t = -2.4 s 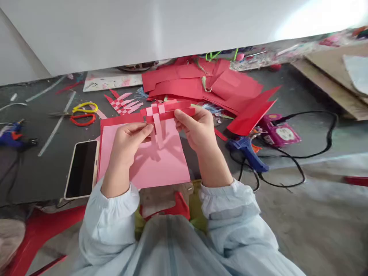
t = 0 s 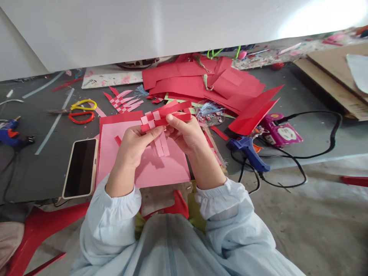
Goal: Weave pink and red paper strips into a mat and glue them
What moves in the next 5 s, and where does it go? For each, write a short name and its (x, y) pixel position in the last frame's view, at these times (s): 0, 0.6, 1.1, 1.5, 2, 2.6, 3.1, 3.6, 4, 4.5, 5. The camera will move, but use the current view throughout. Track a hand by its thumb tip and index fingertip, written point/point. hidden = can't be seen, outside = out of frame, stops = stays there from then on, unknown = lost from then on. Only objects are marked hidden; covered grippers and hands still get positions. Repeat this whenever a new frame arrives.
pink and red woven paper mat: (158, 121) (157, 121) (158, 122) (162, 130) (158, 134) (155, 137) (153, 148) stops
folded red paper strip: (118, 141) (118, 141) (118, 141) (118, 141) (118, 141) (118, 141) (118, 141) (119, 160) (120, 147) (123, 147) (149, 139)
left hand: (168, 127)/(163, 126) (166, 126)/(162, 127) (167, 127)/(164, 130) (159, 128)/(164, 122) (154, 128)/(159, 123) (146, 135)/(143, 133) (114, 148)/(112, 136) (124, 151)/(123, 143) (123, 129)/(119, 126) (128, 129)/(125, 125) (143, 128)/(144, 126)
right hand: (167, 114)/(168, 124) (167, 114)/(169, 129) (168, 112)/(172, 130) (170, 128)/(175, 121) (175, 142)/(178, 133) (167, 128)/(170, 131) (170, 125)/(169, 117) (165, 132)/(160, 130) (150, 144)/(146, 133) (145, 149)/(150, 132) (152, 134)/(164, 130)

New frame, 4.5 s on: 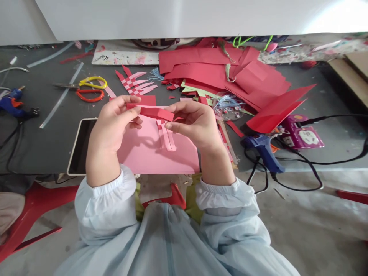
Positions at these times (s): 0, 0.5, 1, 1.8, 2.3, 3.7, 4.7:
pink and red woven paper mat: (165, 131) (165, 131) (165, 131) (165, 131) (165, 131) (172, 128) (170, 127)
folded red paper strip: (153, 112) (182, 108) (183, 112) (179, 109) (180, 116) (184, 155) (181, 147)
left hand: (141, 108)/(139, 103) (159, 108)/(160, 106) (179, 118)/(178, 110) (163, 103)/(161, 107) (155, 119)/(153, 114) (158, 141)/(165, 144) (158, 141)/(166, 143)
right hand: (162, 128)/(167, 113) (172, 112)/(182, 112) (166, 123)/(177, 125) (173, 116)/(175, 117) (179, 119)/(181, 121) (185, 151)/(188, 157) (177, 143)/(180, 149)

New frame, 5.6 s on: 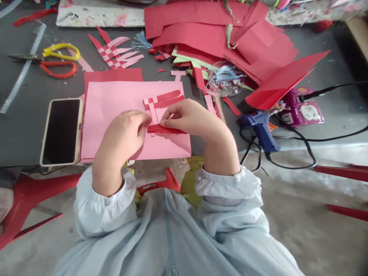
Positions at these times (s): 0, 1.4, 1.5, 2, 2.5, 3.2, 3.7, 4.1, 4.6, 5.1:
folded red paper strip: (164, 130) (160, 135) (159, 133) (159, 131) (158, 128) (157, 126) (159, 125) (163, 119) (166, 124) (168, 122)
left hand: (143, 126)/(151, 124) (155, 140)/(155, 121) (153, 140)/(154, 122) (147, 133)/(154, 122) (149, 132)/(155, 109) (153, 134)/(151, 128) (152, 129)/(152, 128) (154, 126)/(150, 128) stops
right hand: (163, 124)/(165, 129) (163, 129)/(161, 134) (162, 128)/(160, 132) (161, 125)/(161, 129) (163, 120)/(161, 124) (162, 121)/(162, 122) (161, 113)/(163, 120) (160, 91)/(162, 112) (178, 121)/(175, 118) (178, 125)/(174, 127)

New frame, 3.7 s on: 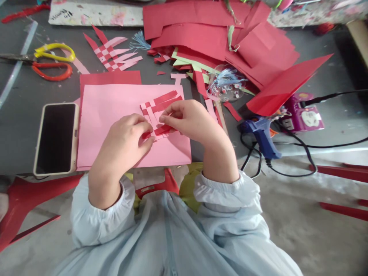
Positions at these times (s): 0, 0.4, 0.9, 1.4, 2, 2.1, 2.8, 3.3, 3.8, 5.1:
folded red paper strip: (159, 131) (163, 125) (166, 130) (168, 128) (166, 127) (166, 127) (166, 128) (165, 128) (166, 126) (164, 130)
right hand: (161, 119)/(162, 125) (160, 98)/(162, 118) (178, 127)/(176, 124) (178, 131)/(174, 133) (171, 132)/(166, 132) (174, 131)/(167, 133) (174, 117)/(169, 113) (171, 120)/(166, 115) (179, 112)/(171, 108) (175, 125)/(165, 119)

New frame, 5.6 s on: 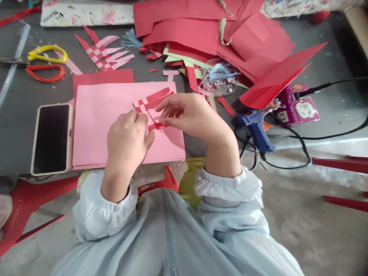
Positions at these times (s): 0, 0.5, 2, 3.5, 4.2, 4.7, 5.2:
left hand: (148, 131)/(145, 128) (136, 133)/(139, 126) (131, 130)/(140, 126) (138, 120)/(142, 110) (134, 124)/(143, 123) (152, 133)/(146, 125) (145, 127)/(144, 128)
right hand: (166, 121)/(156, 118) (163, 122)/(156, 117) (165, 120)/(155, 115) (164, 119)/(154, 114) (164, 118)/(155, 114) (165, 116)/(155, 112) (167, 112)/(155, 109)

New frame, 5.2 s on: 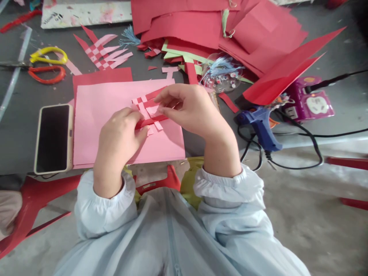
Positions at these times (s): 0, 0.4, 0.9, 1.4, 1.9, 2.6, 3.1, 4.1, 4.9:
left hand: (144, 126)/(143, 127) (142, 126)/(143, 127) (146, 135)/(143, 134) (159, 146)/(159, 134) (161, 150)/(162, 136) (162, 151)/(164, 138) (158, 150)/(163, 140) stops
right hand: (165, 110)/(153, 108) (164, 115)/(155, 112) (162, 125)/(156, 123) (165, 118)/(159, 119) (163, 117)/(160, 121) (165, 119)/(165, 117) (169, 111)/(165, 119) (165, 117)/(168, 117) (162, 108)/(160, 111)

